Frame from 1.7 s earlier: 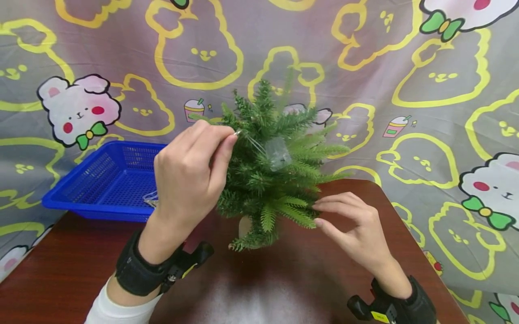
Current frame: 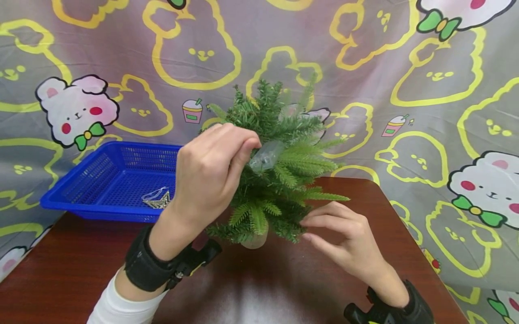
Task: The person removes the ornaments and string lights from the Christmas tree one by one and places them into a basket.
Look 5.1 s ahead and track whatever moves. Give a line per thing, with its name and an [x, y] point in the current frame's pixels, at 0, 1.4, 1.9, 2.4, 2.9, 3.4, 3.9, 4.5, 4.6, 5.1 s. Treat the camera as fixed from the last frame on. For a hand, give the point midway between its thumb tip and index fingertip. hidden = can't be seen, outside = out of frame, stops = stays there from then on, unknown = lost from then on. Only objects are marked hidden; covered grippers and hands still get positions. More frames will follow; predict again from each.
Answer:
string lights with clear battery box: [263, 157] hidden [164, 161] [155, 165] [163, 174] [163, 181] [165, 186] [165, 191] [165, 192] hidden

